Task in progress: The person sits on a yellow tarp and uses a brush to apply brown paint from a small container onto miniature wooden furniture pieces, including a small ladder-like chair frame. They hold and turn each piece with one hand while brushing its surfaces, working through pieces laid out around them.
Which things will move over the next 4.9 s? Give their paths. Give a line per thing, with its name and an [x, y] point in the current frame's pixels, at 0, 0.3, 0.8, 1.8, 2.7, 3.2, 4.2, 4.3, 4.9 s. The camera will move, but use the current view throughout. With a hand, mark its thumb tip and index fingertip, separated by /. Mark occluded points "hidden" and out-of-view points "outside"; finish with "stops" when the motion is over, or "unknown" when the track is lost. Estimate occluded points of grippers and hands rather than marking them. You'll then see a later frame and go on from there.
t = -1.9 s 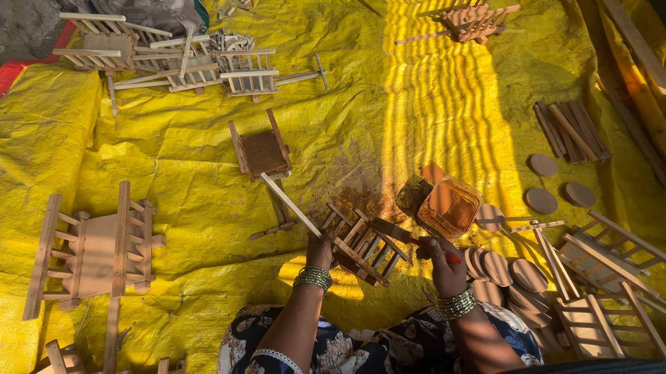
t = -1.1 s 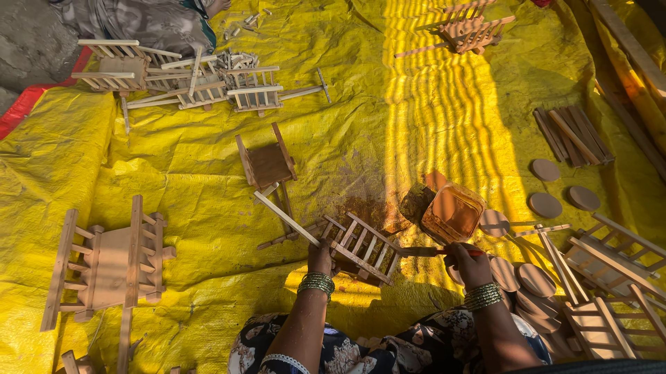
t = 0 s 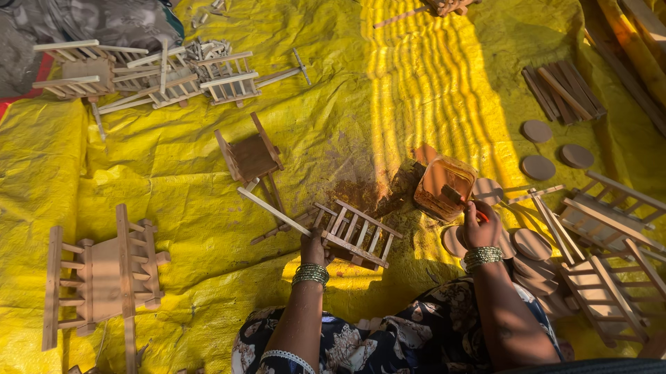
miniature wooden cart with pale pole: [351, 233] [351, 234] [350, 232] [345, 242] [348, 251] [351, 236] [336, 236] [335, 234] [334, 229]
red-handled paintbrush: [464, 205] [460, 205] [489, 212] [456, 247] [473, 243] [462, 212] [450, 212] [449, 214] [395, 236]
left hand: [316, 229]/[319, 231] [317, 228]/[319, 230] [317, 229]/[318, 230] [310, 235]/[316, 238] [326, 233]/[316, 240] [316, 230]/[315, 230] [305, 222]/[298, 227] [305, 221]/[296, 222] [305, 218]/[297, 215]
right hand: [469, 201]/[469, 201] [456, 198]/[459, 200] [506, 201]/[499, 206] [446, 252]/[450, 237] [483, 230]/[478, 221] [498, 219]/[478, 217] [486, 218]/[462, 212] [485, 219]/[462, 213] [428, 231]/[412, 235]

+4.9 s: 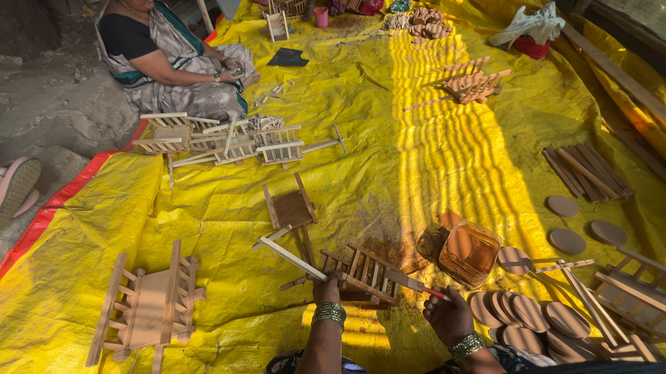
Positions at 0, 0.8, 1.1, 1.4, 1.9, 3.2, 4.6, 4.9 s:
red-handled paintbrush: [418, 287] [415, 303] [414, 307] [409, 301] [416, 299] [415, 302] [410, 299] [419, 293]
left hand: [336, 262]/[328, 260] [335, 274]/[332, 273] [330, 276]/[328, 274] [331, 276]/[330, 275] [333, 276]/[330, 274] [331, 277]/[329, 278] [342, 274]/[340, 277] [342, 275]/[339, 277]
right hand: [450, 284]/[435, 288] [427, 303]/[419, 308] [425, 303]/[416, 307] [420, 304]/[413, 309] [424, 301]/[416, 300] [421, 314]/[413, 306] [413, 300]/[410, 296] [424, 297]/[420, 295]

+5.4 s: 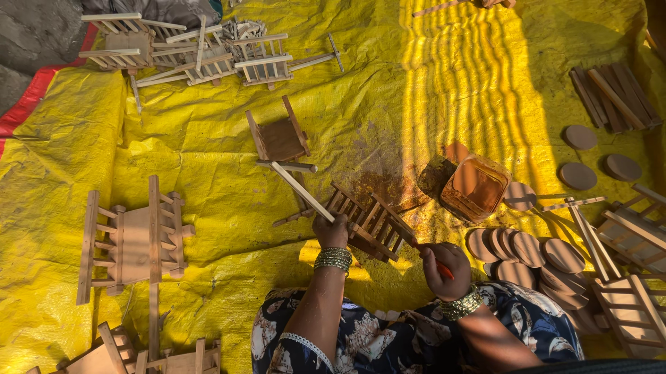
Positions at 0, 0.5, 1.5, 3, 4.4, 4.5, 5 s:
red-handled paintbrush: [420, 248] [416, 255] [424, 249] [422, 244] [454, 232] [453, 227] [434, 243]
left hand: [344, 216]/[339, 216] [346, 215]/[341, 215] [357, 217]/[351, 218] [359, 219]/[353, 219] [360, 219]/[341, 209] stops
right hand: [426, 250]/[420, 246] [419, 253]/[414, 249] [428, 240]/[420, 243] [427, 249]/[423, 243] [477, 222]/[460, 230] [477, 225]/[460, 230] [441, 240]/[436, 242]

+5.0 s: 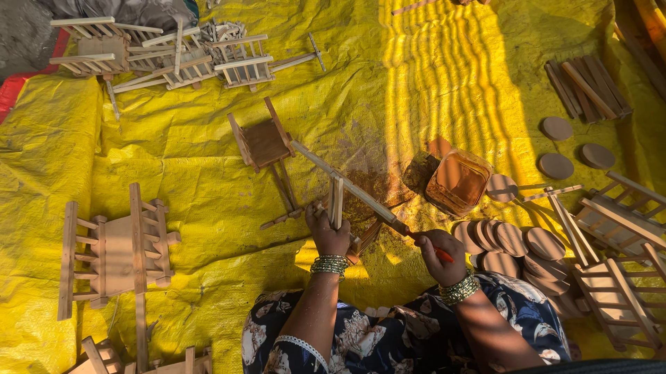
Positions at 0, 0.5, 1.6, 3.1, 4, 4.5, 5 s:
miniature wooden cart with pale pole: [352, 222] [352, 224] [352, 224] [342, 219] [340, 215] [354, 219] [355, 223]
red-handled paintbrush: [418, 238] [421, 231] [410, 244] [380, 265] [405, 255] [415, 238] [426, 232]
left hand: [346, 219]/[328, 210] [346, 219]/[325, 208] [346, 219]/[326, 209] [350, 216]/[328, 208] [331, 207]/[309, 204] [329, 203]/[322, 210] [331, 211]/[325, 215]
right hand: [425, 235]/[421, 237] [427, 238]/[424, 235] [414, 246]/[411, 241] [386, 284]/[378, 262] [416, 263]/[406, 252] [426, 237]/[419, 234] [438, 232]/[428, 230]

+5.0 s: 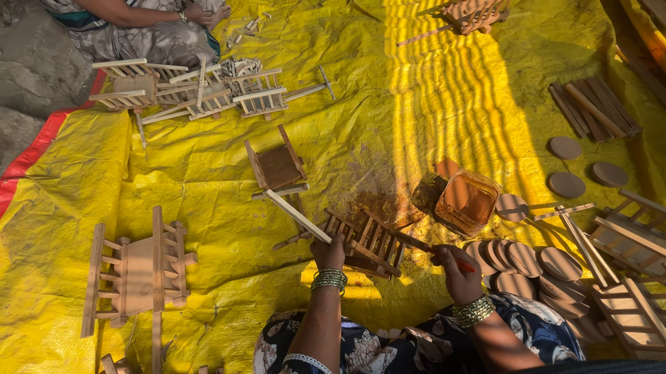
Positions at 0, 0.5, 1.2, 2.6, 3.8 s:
red-handled paintbrush: [433, 250] [434, 251] [422, 257] [418, 255] [428, 250]
left hand: [340, 231]/[335, 235] [341, 233]/[328, 235] [341, 232]/[318, 236] [344, 235]/[331, 233] [347, 236]/[337, 234]
right hand: [444, 249]/[435, 248] [446, 251]/[436, 249] [437, 261]/[428, 254] [420, 269]/[415, 255] [427, 262]/[422, 248]

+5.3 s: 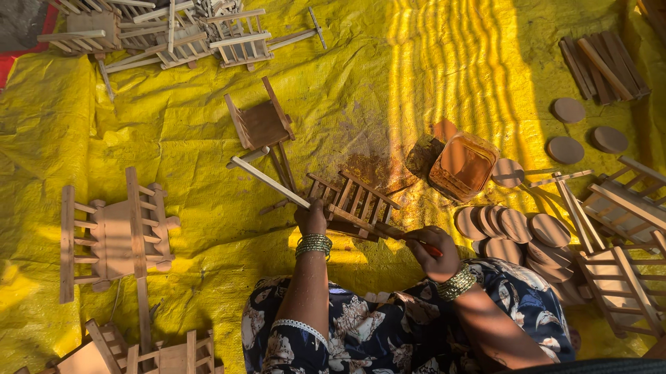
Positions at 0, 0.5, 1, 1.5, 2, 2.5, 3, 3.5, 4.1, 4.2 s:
red-handled paintbrush: [408, 238] [406, 243] [428, 216] [424, 228] [413, 235] [417, 234] [411, 229] [408, 228] [429, 219] [432, 219]
left hand: [319, 200]/[318, 206] [318, 200]/[318, 205] [314, 195]/[320, 198] [312, 198]/[313, 197] [308, 200]/[306, 201] [305, 199]/[302, 201] [311, 199]/[310, 200] [315, 198]/[321, 199] [314, 199]/[313, 200] [314, 200]/[313, 200]
right hand: [410, 243]/[404, 237] [418, 242]/[409, 241] [440, 219]/[432, 217] [439, 222]/[428, 222] [423, 232]/[414, 235] [431, 230]/[420, 231] [413, 235]/[409, 227] [411, 240]/[405, 228] [427, 227]/[424, 218] [429, 229]/[424, 220]

